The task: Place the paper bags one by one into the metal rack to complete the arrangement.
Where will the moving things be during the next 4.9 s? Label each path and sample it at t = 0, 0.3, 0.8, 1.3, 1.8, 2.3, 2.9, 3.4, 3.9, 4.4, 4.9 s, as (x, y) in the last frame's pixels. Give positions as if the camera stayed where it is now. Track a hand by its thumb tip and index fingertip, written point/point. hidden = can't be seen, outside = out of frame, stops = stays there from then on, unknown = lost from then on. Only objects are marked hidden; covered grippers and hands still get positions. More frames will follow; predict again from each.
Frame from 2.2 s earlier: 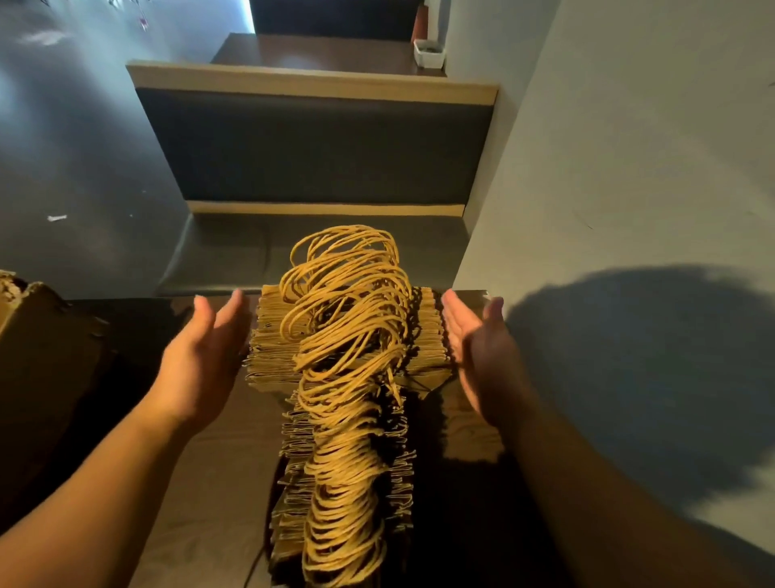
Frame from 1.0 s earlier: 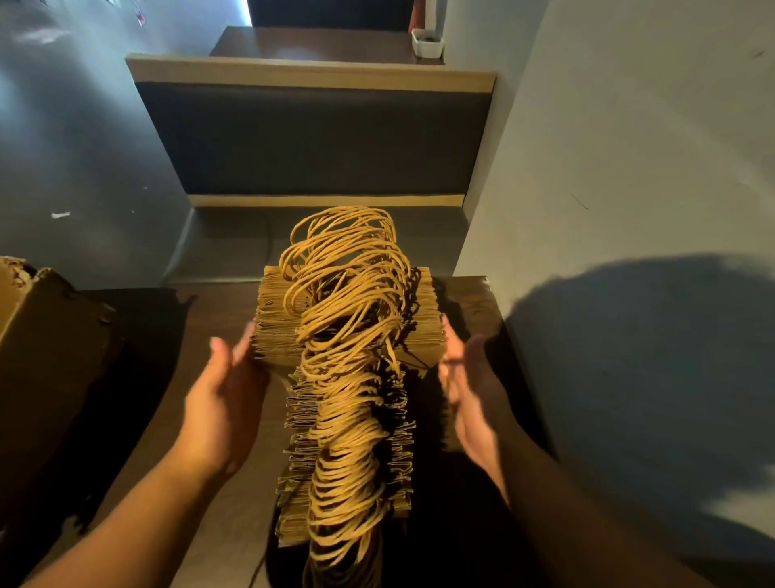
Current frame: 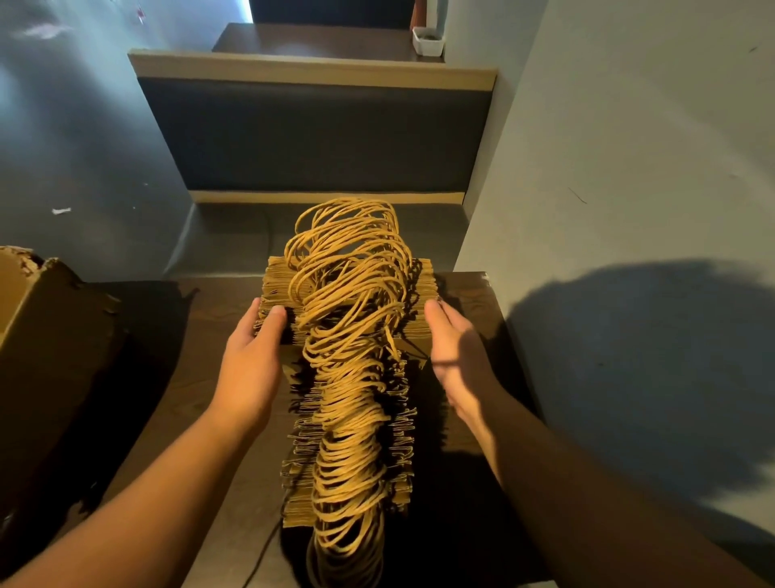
left hand: (281, 303)/(294, 287) (282, 307)/(298, 291) (271, 311)/(302, 302) (237, 274)/(282, 264) (248, 264)/(293, 263) (261, 280)/(308, 284) (237, 312)/(292, 310) (286, 370)/(303, 354) (288, 371)/(313, 359) (290, 379)/(313, 360) (284, 397)/(319, 363)
right hand: (428, 304)/(436, 296) (426, 307)/(431, 299) (414, 306)/(428, 294) (469, 274)/(442, 269) (454, 268)/(428, 267) (436, 277)/(404, 293) (474, 311)/(440, 313) (416, 378)/(397, 359) (423, 373)/(398, 360) (417, 367)/(397, 355) (423, 372)/(401, 372)

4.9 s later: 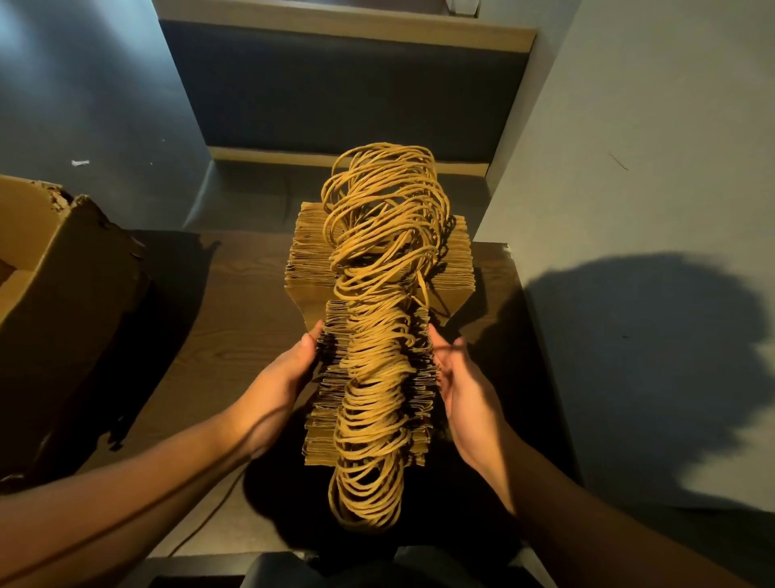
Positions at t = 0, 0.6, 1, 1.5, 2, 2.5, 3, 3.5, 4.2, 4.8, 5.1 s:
left hand: (313, 337)/(342, 316) (317, 338)/(338, 325) (313, 346)/(334, 329) (336, 360)/(340, 332) (337, 369)/(346, 341) (315, 345)/(323, 330) (332, 334)/(350, 327) (340, 317)/(341, 301) (331, 332)/(351, 313) (333, 352)/(349, 336) (332, 365)/(336, 348)
right hand: (450, 325)/(424, 328) (453, 333)/(418, 326) (454, 350)/(422, 334) (451, 352)/(421, 337) (453, 369)/(424, 350) (464, 370)/(436, 346) (454, 347)/(422, 336) (449, 326)/(420, 311) (455, 337)/(426, 317) (460, 344)/(423, 329) (464, 378)/(433, 359)

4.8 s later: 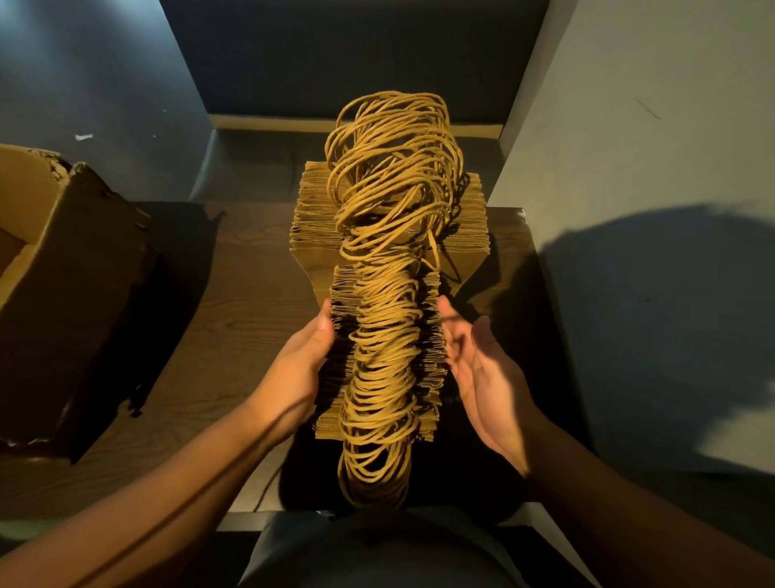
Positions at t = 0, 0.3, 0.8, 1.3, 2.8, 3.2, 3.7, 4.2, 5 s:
left hand: (341, 317)/(358, 302) (340, 330)/(344, 315) (325, 346)/(360, 336) (337, 356)/(359, 352) (340, 382)/(348, 361) (320, 361)/(359, 351) (327, 327)/(357, 311) (311, 298)/(341, 286) (345, 290)/(346, 276)
right hand: (472, 308)/(434, 294) (476, 343)/(444, 325) (462, 360)/(438, 347) (467, 388)/(438, 358) (451, 419)/(431, 390) (455, 396)/(437, 366) (430, 356)/(443, 327) (450, 321)/(442, 294) (450, 300)/(436, 278)

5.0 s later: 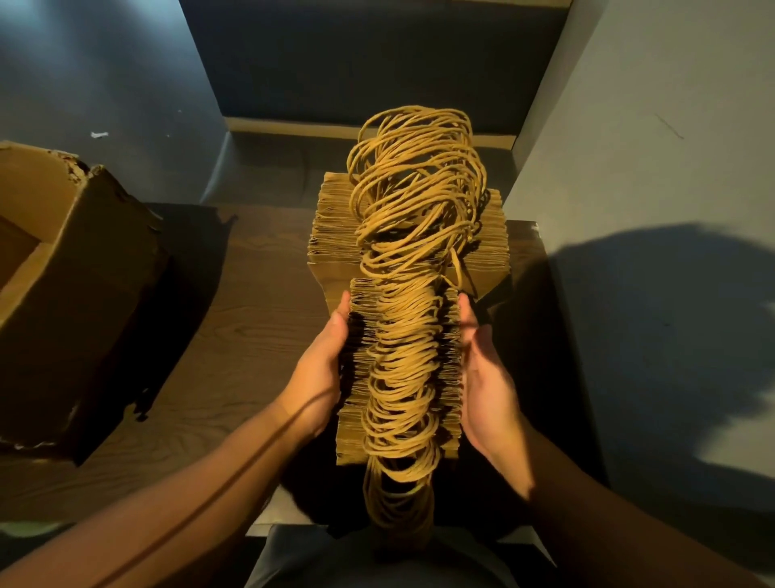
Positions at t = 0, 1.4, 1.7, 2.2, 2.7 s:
left hand: (363, 308)/(361, 290) (344, 324)/(364, 312) (335, 325)/(351, 316) (342, 340)/(356, 331) (350, 293)/(386, 287)
right hand: (469, 321)/(453, 295) (465, 347)/(438, 337) (476, 351)/(447, 331) (470, 356)/(439, 345) (470, 314)/(445, 294)

